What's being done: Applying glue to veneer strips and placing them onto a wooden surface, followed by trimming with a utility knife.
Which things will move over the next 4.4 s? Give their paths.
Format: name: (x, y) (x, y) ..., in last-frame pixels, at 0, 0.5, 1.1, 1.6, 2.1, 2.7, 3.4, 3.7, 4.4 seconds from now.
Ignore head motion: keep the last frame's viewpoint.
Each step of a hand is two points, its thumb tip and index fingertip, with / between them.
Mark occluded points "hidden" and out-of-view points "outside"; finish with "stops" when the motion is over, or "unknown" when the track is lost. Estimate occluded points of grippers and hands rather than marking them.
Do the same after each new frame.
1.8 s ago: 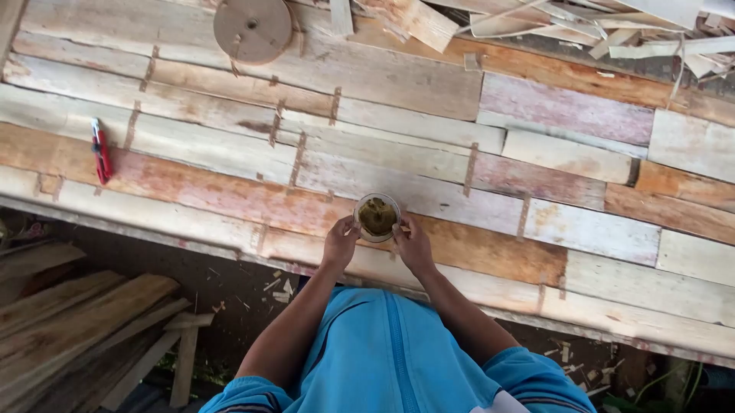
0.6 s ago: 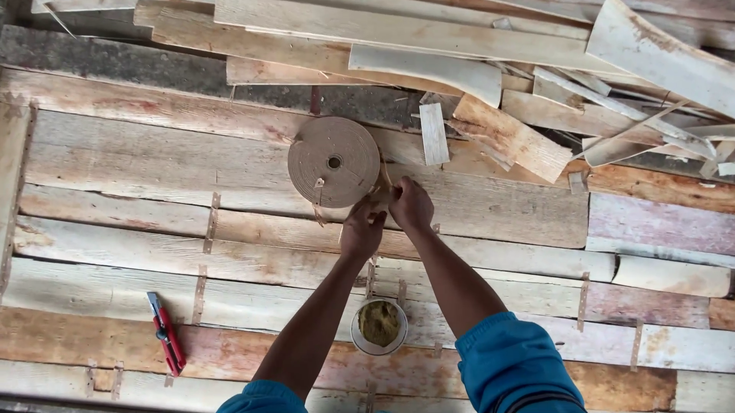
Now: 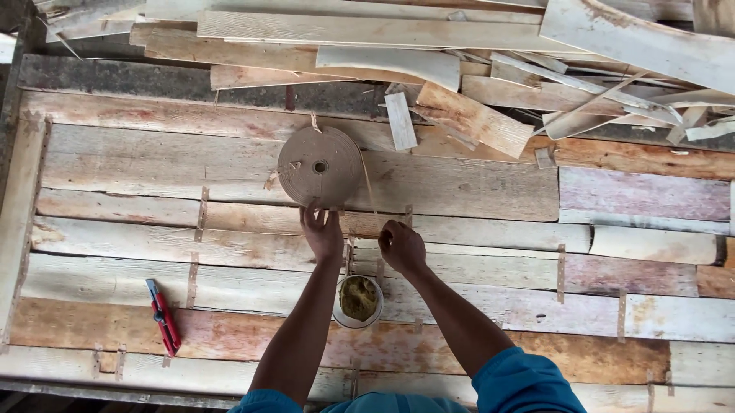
roll of brown paper tape: (319, 168) (321, 165) (329, 154) (319, 170) (312, 170) (314, 172) (314, 171) (315, 172) (331, 187)
left hand: (336, 206)/(318, 198) (296, 192)/(302, 201) (311, 173)/(305, 193) (297, 199)/(284, 204) (347, 232)/(339, 207) (349, 242)/(340, 217) (347, 212)/(340, 226) (346, 214)/(336, 225) (353, 224)/(355, 237)
right hand: (384, 235)/(384, 236) (375, 231)/(376, 230) (370, 226)/(372, 227) (372, 238)/(372, 238) (372, 237)/(372, 238) (373, 234)/(372, 234) (372, 237)/(375, 236) (373, 233)/(374, 234) (404, 287)/(404, 287)

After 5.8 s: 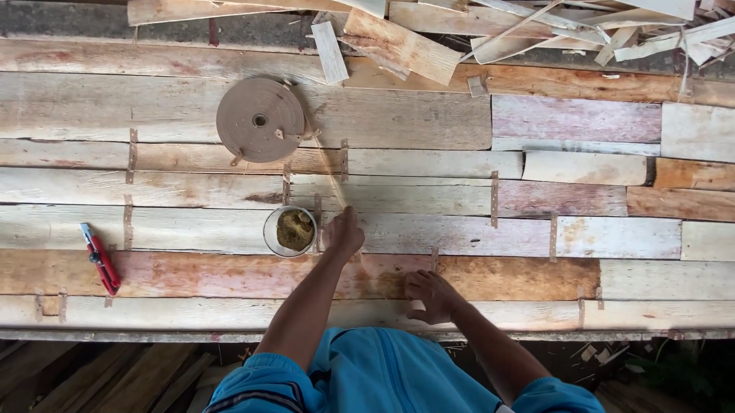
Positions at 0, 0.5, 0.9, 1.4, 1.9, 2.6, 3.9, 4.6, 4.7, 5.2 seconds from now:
long strip of perforated paper tape: hidden hidden hidden hidden hidden hidden (480, 187) (470, 187) (471, 188) (448, 199)
left hand: (356, 227)/(355, 222) (356, 235)/(356, 229) (406, 259)/(407, 256) (443, 303)/(450, 288) (397, 246)/(400, 247) (327, 154)/(321, 139) (372, 136)/(370, 137) (374, 180)/(373, 180) (369, 185)/(370, 194) (331, 205)/(337, 200)
right hand: (407, 317)/(411, 298) (486, 235)/(491, 229) (414, 190)/(416, 185) (343, 156)/(343, 157) (404, 171)/(405, 169) (495, 187)/(496, 187) (379, 136)/(380, 137) (383, 176)/(382, 171) (374, 190)/(370, 184) (340, 213)/(343, 200)

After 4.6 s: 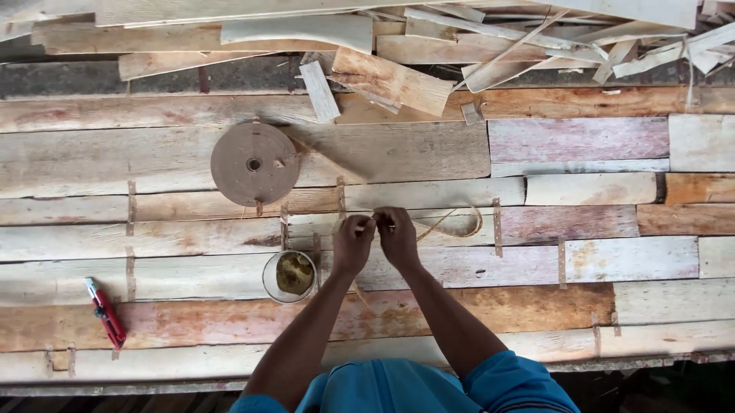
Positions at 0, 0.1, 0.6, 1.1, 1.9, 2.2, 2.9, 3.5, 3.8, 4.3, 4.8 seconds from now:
roll of brown paper tape: (254, 164) (254, 164) (254, 164) (254, 164) (254, 164) (251, 163) (183, 182) stops
long strip of perforated paper tape: (469, 224) (469, 226) (445, 239) (362, 221) (350, 210) (406, 220) (395, 211) (414, 211) (418, 211) (375, 215) (378, 214)
small white rectangular veneer scrap: (319, 92) (319, 92) (319, 92) (319, 92) (276, 6) (266, 3) hidden hidden hidden hidden hidden
left hand: (370, 220)/(369, 219) (365, 227)/(367, 233) (328, 248)/(333, 242) (307, 191)/(306, 183) (300, 184)/(296, 175) (293, 192)/(287, 183) (287, 189)/(284, 180) (320, 175)/(322, 137) (324, 176)/(321, 138) (331, 181)/(324, 140) (333, 153)/(326, 128)
right hand: (378, 217)/(377, 211) (370, 233)/(365, 227) (336, 258)/(339, 244) (339, 122)/(349, 116) (289, 131)/(300, 118) (269, 157)/(288, 144) (310, 161)/(307, 149) (352, 158)/(356, 133) (350, 159)/(356, 133) (354, 145)/(358, 120) (353, 142)/(359, 118)

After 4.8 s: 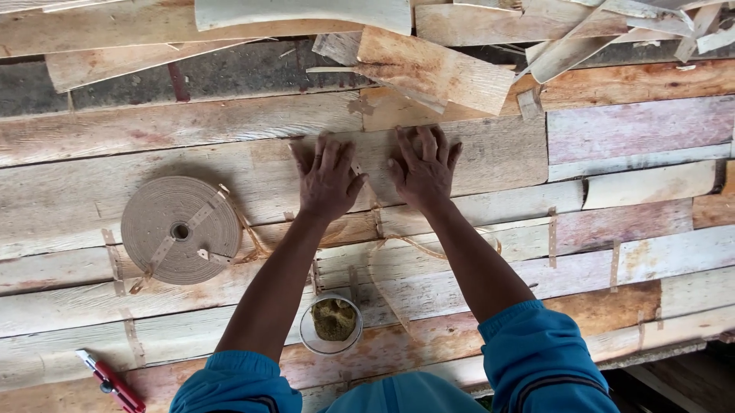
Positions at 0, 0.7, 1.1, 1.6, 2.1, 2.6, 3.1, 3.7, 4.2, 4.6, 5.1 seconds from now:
long strip of perforated paper tape: (431, 250) (417, 237) (411, 231) (416, 255) (407, 326) (483, 399) (525, 371) (521, 361) (501, 374) (459, 389) (431, 376)
left hand: (366, 175)/(354, 142) (377, 244)/(367, 190) (371, 242)/(364, 191) (347, 212)/(343, 202) (275, 254)/(248, 249) (266, 313)/(241, 308) (444, 380)/(444, 380) (450, 370)/(447, 358) (445, 354)/(440, 340) (404, 358)/(388, 335) (346, 372)/(323, 358)
right hand: (391, 161)/(396, 129) (426, 234)/(433, 198) (410, 241)/(428, 204) (430, 270)/(445, 231) (462, 353)/(483, 321) (541, 322)/(584, 316) (471, 385)/(464, 359) (451, 408)/(459, 381) outside (458, 410)/(450, 411) (402, 395)/(388, 386)

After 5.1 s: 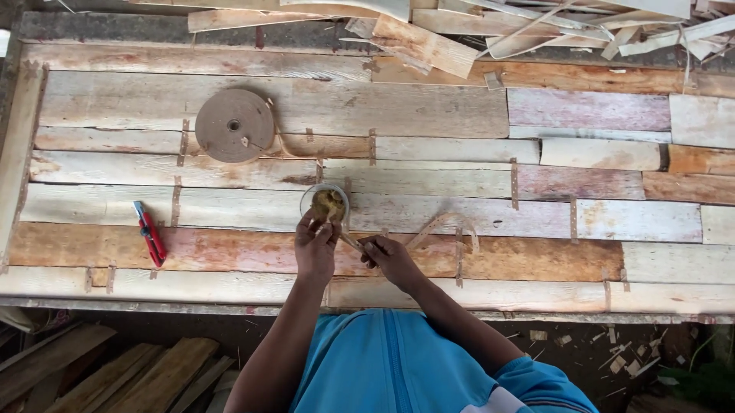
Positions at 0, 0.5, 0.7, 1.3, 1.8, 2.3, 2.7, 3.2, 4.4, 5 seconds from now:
long strip of perforated paper tape: (396, 250) (340, 256) (329, 255) (377, 243) stops
left hand: (328, 223)/(313, 212) (256, 220)/(245, 217) (238, 217)/(232, 215) (254, 180)/(224, 160) (346, 118)/(333, 81) (365, 119)/(358, 89) (369, 113)/(358, 79) stops
right hand: (369, 245)/(359, 243) (323, 257)/(322, 249) (308, 255)/(311, 244) (345, 208)/(344, 202) (391, 116)/(400, 89) (381, 118)/(391, 94) (382, 119)/(391, 92) (386, 103)/(391, 72) (386, 103)/(394, 77) (386, 103)/(395, 77)

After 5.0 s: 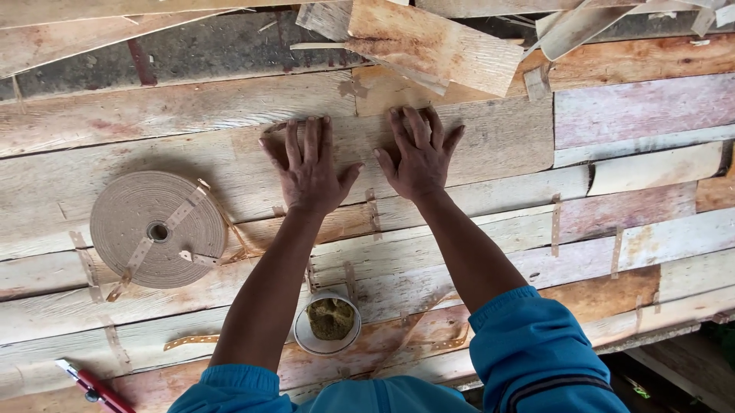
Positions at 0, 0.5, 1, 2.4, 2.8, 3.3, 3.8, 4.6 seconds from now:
red utility knife: (97, 389) (97, 389) (97, 389) (102, 398) (237, 303) (378, 246) (353, 153) (269, 137)
left hand: (357, 167)/(327, 119) (358, 166)/(328, 120) (330, 178)/(314, 146) (130, 407)/(151, 399) (289, 363)/(278, 344) (442, 313)/(464, 300) (265, 215)/(251, 201) (214, 149)/(187, 115)
right hand: (381, 150)/(391, 111) (380, 151)/(389, 111) (385, 154)/(390, 115) outside/(182, 391) (246, 346)/(256, 300) (391, 276)/(388, 247) (374, 166)/(366, 154) (284, 140)/(270, 126)

